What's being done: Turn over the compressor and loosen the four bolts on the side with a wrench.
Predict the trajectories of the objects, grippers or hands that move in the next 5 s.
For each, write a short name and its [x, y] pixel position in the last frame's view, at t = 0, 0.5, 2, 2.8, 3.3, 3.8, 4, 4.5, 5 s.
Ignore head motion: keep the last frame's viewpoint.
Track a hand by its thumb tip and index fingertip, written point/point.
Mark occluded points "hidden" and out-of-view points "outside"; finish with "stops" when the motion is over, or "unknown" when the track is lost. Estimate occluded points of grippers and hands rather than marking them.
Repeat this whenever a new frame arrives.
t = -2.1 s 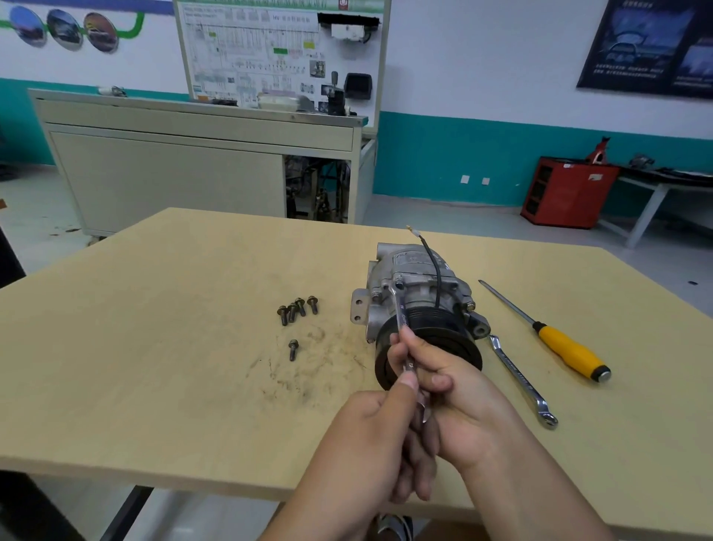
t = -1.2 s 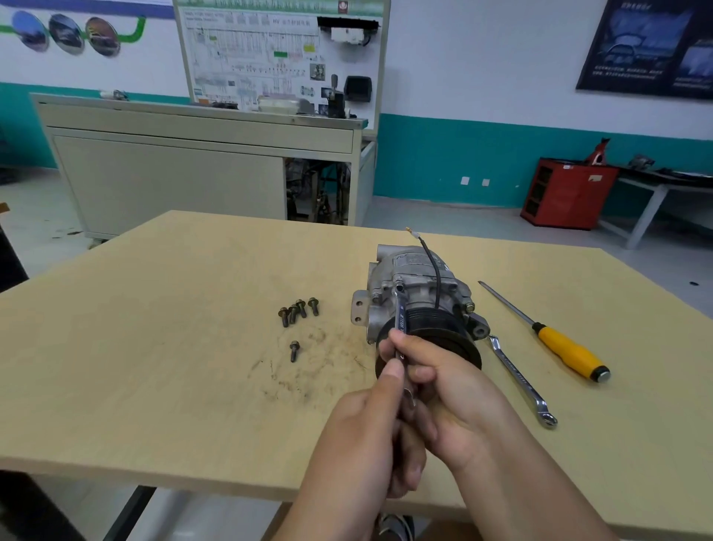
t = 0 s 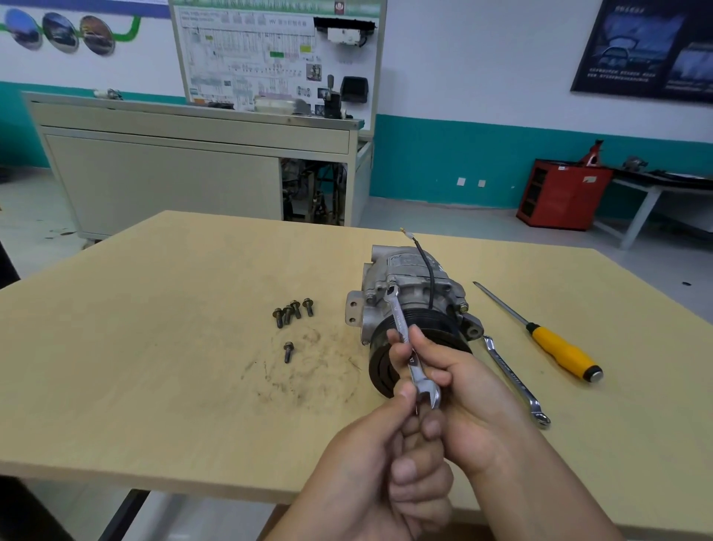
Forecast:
silver combination wrench: [409, 344] [399, 344] [408, 349] [397, 348] [394, 350] [401, 355] [393, 350] [401, 350] [409, 348]
left hand: [417, 377]/[438, 447] [393, 362]/[426, 442] [421, 364]/[445, 438] [394, 374]/[412, 452] [388, 367]/[420, 447] [402, 374]/[424, 464] [408, 382]/[427, 461] [413, 375]/[442, 455] [412, 365]/[449, 444]
right hand: [410, 326]/[384, 333] [387, 316]/[386, 341] [408, 329]/[383, 332] [388, 327]/[373, 335] [394, 328]/[384, 351] [389, 328]/[381, 353] [392, 325]/[374, 350] [398, 322]/[374, 348] [407, 332]/[374, 347]

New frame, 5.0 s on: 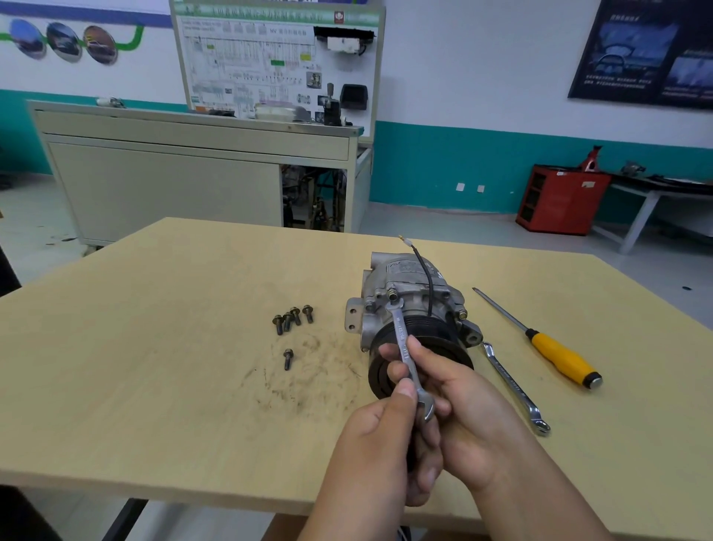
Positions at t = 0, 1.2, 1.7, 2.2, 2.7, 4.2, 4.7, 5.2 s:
silver combination wrench: [408, 356] [407, 352] [408, 350] [408, 348] [394, 352] [404, 358] [432, 360] [436, 365]
dark flanged hex bolt: [392, 293] [392, 293] [392, 293] [392, 293] [392, 293] [392, 293] [392, 294] [334, 322]
left hand: [411, 373]/[448, 452] [413, 379]/[447, 447] [416, 372]/[443, 442] [416, 358]/[453, 428] [389, 371]/[435, 444] [398, 361]/[441, 437] [405, 289]/[383, 288] [393, 296]/[382, 303]
right hand: [406, 340]/[373, 354] [405, 331]/[375, 358] [406, 327]/[380, 353] [398, 319]/[393, 356] [385, 328]/[359, 345] [395, 326]/[389, 347] [422, 336]/[414, 350] [426, 340]/[415, 354]

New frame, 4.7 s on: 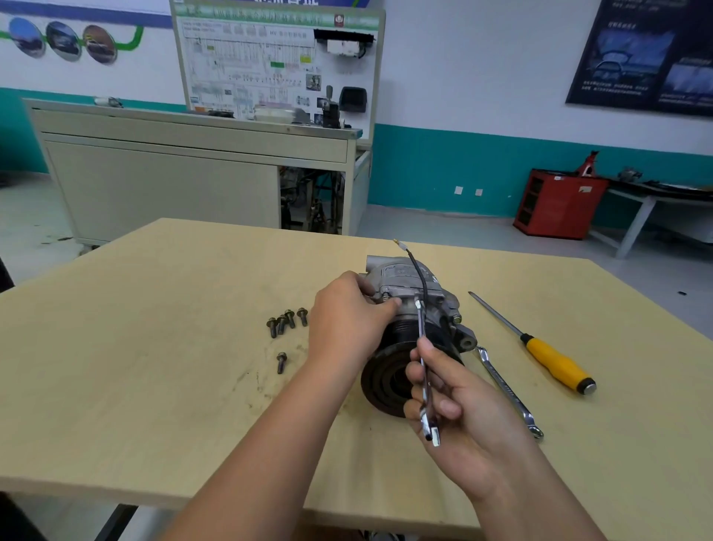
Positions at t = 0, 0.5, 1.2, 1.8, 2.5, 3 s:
silver combination wrench: [423, 366] [428, 371] [422, 367] [448, 372] [504, 385] [497, 385]
dark flanged hex bolt: [385, 298] [327, 326] [260, 359] [274, 359] [288, 361] [288, 361]
left hand: [399, 293]/[377, 292] [387, 300]/[376, 307] [254, 345]/[260, 340] [266, 347]/[271, 340] [487, 406]/[508, 445] [541, 422]/[559, 456]
right hand: [414, 341]/[405, 356] [418, 345]/[407, 359] [415, 340]/[405, 356] [437, 348]/[416, 361] [492, 369]/[465, 372] [478, 374]/[460, 378]

